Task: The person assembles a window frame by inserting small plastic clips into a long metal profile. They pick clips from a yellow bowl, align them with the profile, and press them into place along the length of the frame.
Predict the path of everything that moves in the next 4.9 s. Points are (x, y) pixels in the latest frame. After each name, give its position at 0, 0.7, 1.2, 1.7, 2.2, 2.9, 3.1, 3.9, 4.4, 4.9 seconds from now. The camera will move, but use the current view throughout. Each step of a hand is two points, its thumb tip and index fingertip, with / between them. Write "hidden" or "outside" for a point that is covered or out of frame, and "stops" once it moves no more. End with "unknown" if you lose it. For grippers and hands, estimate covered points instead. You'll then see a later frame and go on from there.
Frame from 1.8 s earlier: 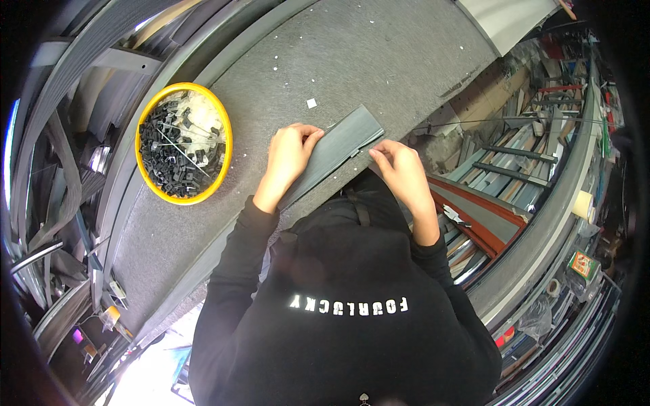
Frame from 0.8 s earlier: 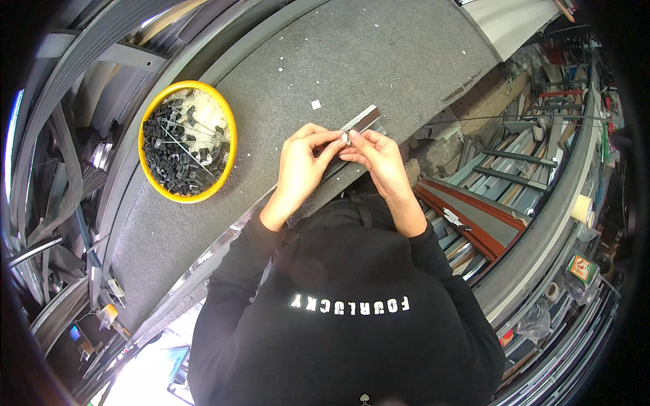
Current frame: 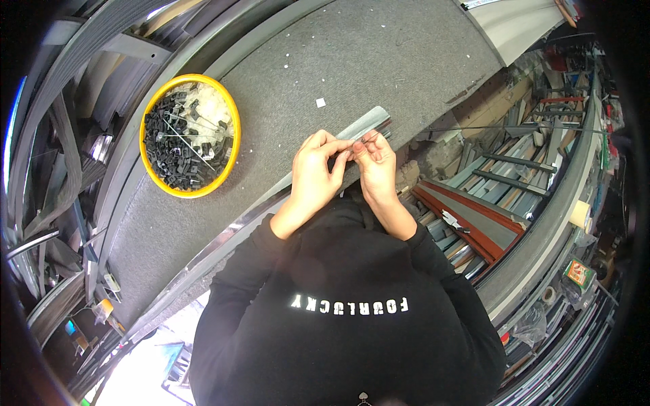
long grey metal profile: (215, 248) (213, 249) (213, 249) (214, 247) (222, 243) (224, 243) (228, 239) (233, 237) (236, 233) (240, 231)
left hand: (345, 154)/(350, 144) (349, 148)/(349, 138) (350, 156)/(351, 146) (349, 152)/(347, 138) (345, 159)/(331, 132) (339, 165)/(327, 131) (339, 165)/(327, 133) (339, 162)/(326, 134) (339, 162)/(326, 133) (348, 153)/(336, 128)
right hand: (353, 141)/(357, 138) (363, 144)/(360, 139) (357, 145)/(361, 141) (365, 134)/(361, 140) (358, 162)/(367, 161) (395, 171)/(390, 172) (404, 171)/(394, 169) (392, 172)/(389, 173) (363, 152)/(370, 144) (387, 181)/(390, 176)

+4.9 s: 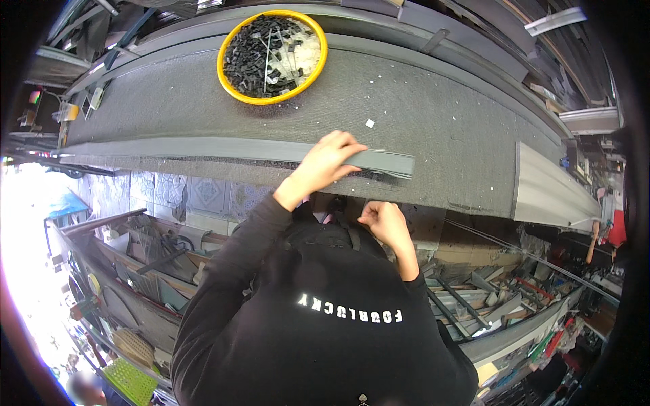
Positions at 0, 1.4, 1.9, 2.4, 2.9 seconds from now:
long grey metal profile: (234, 149) (178, 144) (199, 135) (199, 131) (201, 140)
long metal needle: (267, 61) (292, 58) (251, 152) (251, 166) (252, 174)
left hand: (357, 172)/(365, 148) (191, 164)/(185, 147) (232, 159)/(233, 140) (229, 146)/(235, 137) (231, 159)/(235, 142)
right hand: (361, 220)/(366, 219) (286, 79)/(297, 80) (251, 179)/(254, 177) (245, 189)/(251, 191) (240, 188)/(244, 189)

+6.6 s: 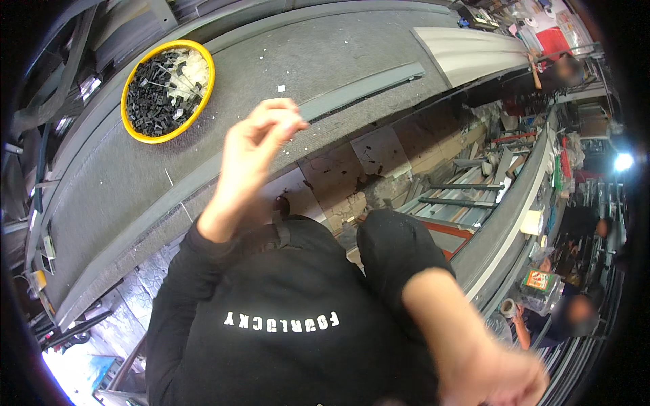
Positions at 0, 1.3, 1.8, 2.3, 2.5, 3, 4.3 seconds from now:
thin white string: hidden (424, 140) (307, 210) (272, 243) (247, 258) (198, 204) (163, 131)
left hand: (296, 134)/(303, 130) (332, 219)/(352, 208) (139, 228)/(146, 242) (75, 256)/(82, 264) (63, 260)/(69, 265) (181, 196)/(185, 204) (147, 134)/(144, 140)
right hand: outside (410, 219)/(411, 210) (536, 190)/(535, 191) (547, 200)/(544, 196) (545, 197)/(542, 192) (201, 198)/(202, 182) (178, 125)/(180, 128)

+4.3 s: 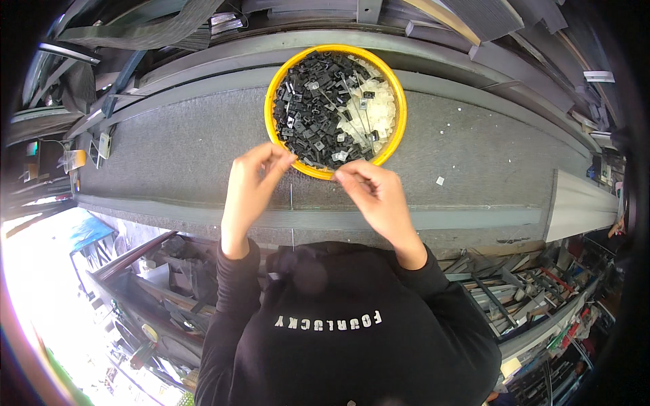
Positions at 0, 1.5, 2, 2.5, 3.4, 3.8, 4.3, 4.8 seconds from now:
long metal needle: (291, 211) (291, 211) (291, 211) (298, 204) (301, 203) (301, 203) (302, 193) (300, 183)
thin white string: (317, 168) (330, 232) (317, 255) (299, 244) (300, 243) (298, 241) (264, 226) (231, 210)
small black plastic clip: hidden (327, 214) (325, 239) (323, 243) (318, 247) (316, 241) (316, 230) hidden
left hand: (296, 159)/(288, 159) (314, 208)/(338, 204) (314, 234)/(324, 226) (294, 236)/(292, 233) (294, 243)/(297, 233) (292, 240)/(292, 233) (261, 221)/(258, 205) (287, 225)/(286, 208)
right hand: (339, 177)/(337, 177) (332, 241)/(335, 243) (327, 247)/(333, 245) (308, 239)/(309, 240) (307, 249)/(311, 245) (303, 243)/(308, 238) (301, 232)/(307, 229) (299, 200)/(301, 192)

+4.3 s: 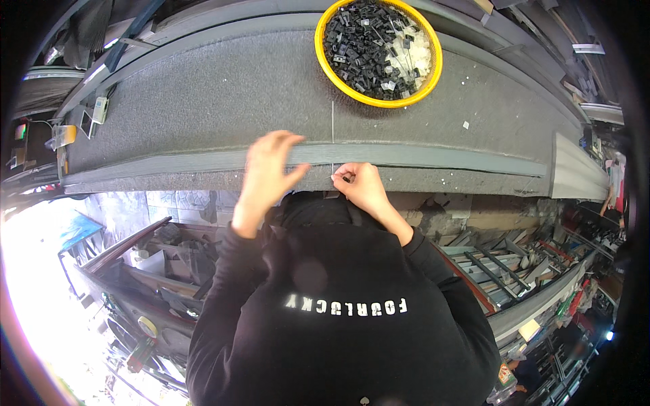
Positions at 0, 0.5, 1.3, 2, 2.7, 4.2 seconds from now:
long grey metal profile: (331, 154) (332, 159) (347, 152) stops
long metal needle: (332, 140) (335, 124) (349, 113) hidden hidden hidden
thin white string: (294, 172) (255, 157) (332, 150) (352, 138) (368, 142) (382, 133)
small black plastic clip: (348, 178) hidden hidden hidden (361, 120) (361, 120)
left hand: (292, 166)/(290, 146) (318, 172)/(321, 150) (327, 152)/(318, 151) (316, 112)/(311, 112) (373, 69)/(372, 61) (360, 98)/(375, 102)
right hand: (333, 181)/(337, 179) (338, 138)/(338, 132) (382, 64)/(371, 69) (386, 107)/(382, 103) (389, 144)/(379, 146) (389, 120)/(390, 123)

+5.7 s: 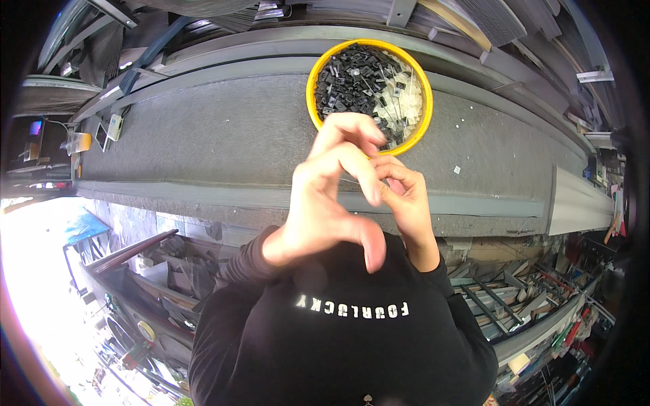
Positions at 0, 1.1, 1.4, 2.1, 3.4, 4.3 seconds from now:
thin white string: hidden (332, 178) (337, 177) (361, 179) (347, 189) (342, 191)
small translucent plastic clip: hidden (363, 176) (364, 177) (368, 171) (352, 189) (352, 190)
left hand: (381, 280)/(372, 203) outside/(419, 394) outside/(400, 397) (363, 164)/(368, 156) (339, 193)/(341, 189) (325, 185)/(326, 177)
right hand: (366, 184)/(365, 178) (364, 183)/(363, 180) (366, 183)/(364, 180) (370, 178)/(368, 174) (350, 190)/(352, 194) (353, 192)/(352, 185)

